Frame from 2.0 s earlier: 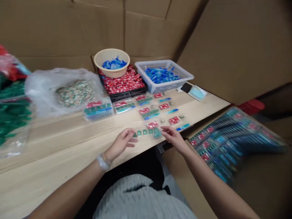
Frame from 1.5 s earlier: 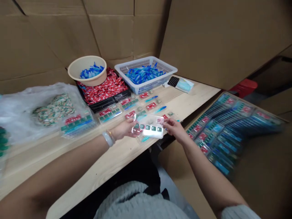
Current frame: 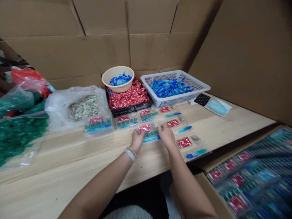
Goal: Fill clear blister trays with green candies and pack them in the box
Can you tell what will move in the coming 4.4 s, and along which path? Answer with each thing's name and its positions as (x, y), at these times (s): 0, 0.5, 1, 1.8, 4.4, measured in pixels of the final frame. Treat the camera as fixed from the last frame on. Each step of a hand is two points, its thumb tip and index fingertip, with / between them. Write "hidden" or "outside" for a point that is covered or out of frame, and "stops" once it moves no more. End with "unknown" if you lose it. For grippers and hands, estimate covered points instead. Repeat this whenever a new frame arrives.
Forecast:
clear blister tray with green candies: (149, 133) (139, 121) (126, 154) (110, 159) hidden
right hand: (158, 128)/(160, 129) (144, 112)/(148, 116) (136, 140)/(140, 140) (123, 148)/(126, 148) (175, 126)/(175, 120)

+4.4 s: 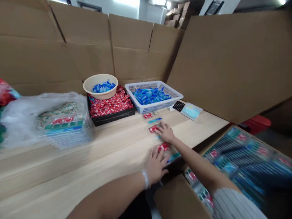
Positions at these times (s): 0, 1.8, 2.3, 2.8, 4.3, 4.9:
blister tray with red packet and blue tube: (167, 153) outside outside outside outside hidden
blister tray with red packet and blue tube: (157, 131) (72, 175) (72, 175) (72, 175) hidden hidden
left hand: (170, 171)/(169, 155) outside outside outside outside unknown

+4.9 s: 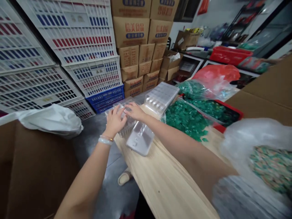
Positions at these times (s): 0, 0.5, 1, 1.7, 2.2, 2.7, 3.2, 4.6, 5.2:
short stack of empty blister trays: (141, 138) (141, 138) (141, 138) (146, 139) (141, 161) (142, 158) (142, 157) (149, 159) (149, 159)
left hand: (126, 113)/(125, 107) (112, 120)/(109, 113) (118, 122)/(113, 112) (151, 157)/(143, 136) (136, 179)/(142, 150) (135, 170)/(142, 150) (136, 171)/(142, 146) outside outside
right hand: (124, 110)/(124, 105) (124, 115)/(125, 118) (135, 113)/(134, 110) outside (144, 180)/(140, 148) (147, 175)/(141, 148) (146, 170)/(143, 157) outside outside

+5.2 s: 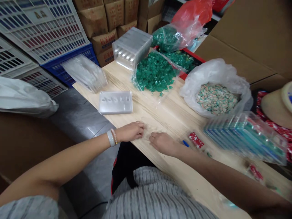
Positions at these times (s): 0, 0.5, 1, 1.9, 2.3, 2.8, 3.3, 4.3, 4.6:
short stack of empty blister trays: (116, 102) (116, 102) (116, 102) (115, 103) (116, 102) (110, 96) (117, 97) (117, 95) (119, 92)
single empty clear blister tray: (148, 131) (150, 134) (156, 119) hidden hidden hidden hidden (165, 117) (165, 117)
single empty clear blister tray: hidden hidden hidden hidden hidden (122, 88) (147, 133) stops
left hand: (144, 138)/(143, 137) (157, 116)/(155, 112) unknown
right hand: (152, 143)/(152, 142) (153, 132)/(153, 136) (159, 135)/(161, 138) (122, 111)/(118, 100) (123, 109)/(119, 101) (121, 97)/(123, 97) (126, 108)/(126, 106) (121, 100)/(122, 102) (121, 102)/(122, 104)

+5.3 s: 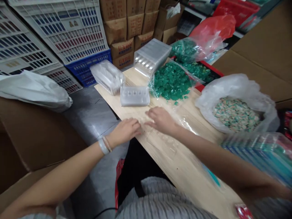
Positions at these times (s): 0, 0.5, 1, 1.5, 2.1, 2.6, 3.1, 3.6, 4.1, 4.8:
single empty clear blister tray: (144, 127) (138, 118) stops
single empty clear blister tray: hidden hidden hidden hidden (180, 148) (174, 148) (176, 132) stops
left hand: (139, 129)/(139, 125) (136, 105)/(140, 89) (136, 103)/(140, 90) (138, 104)/(140, 95) (160, 154)/(167, 147) (161, 138)/(165, 133) (179, 100)/(179, 101) (182, 117)/(186, 117) (182, 118)/(187, 120) (182, 119)/(186, 120)
right hand: (144, 123)/(144, 113) (142, 107)/(137, 94) (142, 105)/(138, 93) (142, 103)/(141, 100) (208, 176)/(201, 177) (191, 168)/(190, 165) (190, 95)/(186, 95) (192, 116)/(189, 112) (190, 114)/(187, 114) (189, 118)/(185, 116)

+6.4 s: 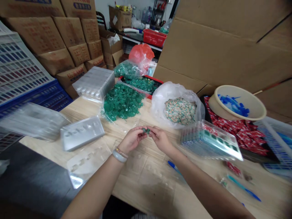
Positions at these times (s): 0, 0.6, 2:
left hand: (144, 131)/(146, 129) (141, 135)/(143, 132) (137, 120)/(140, 118)
right hand: (149, 133)/(144, 129) (145, 133)/(141, 134) (149, 131)/(148, 123)

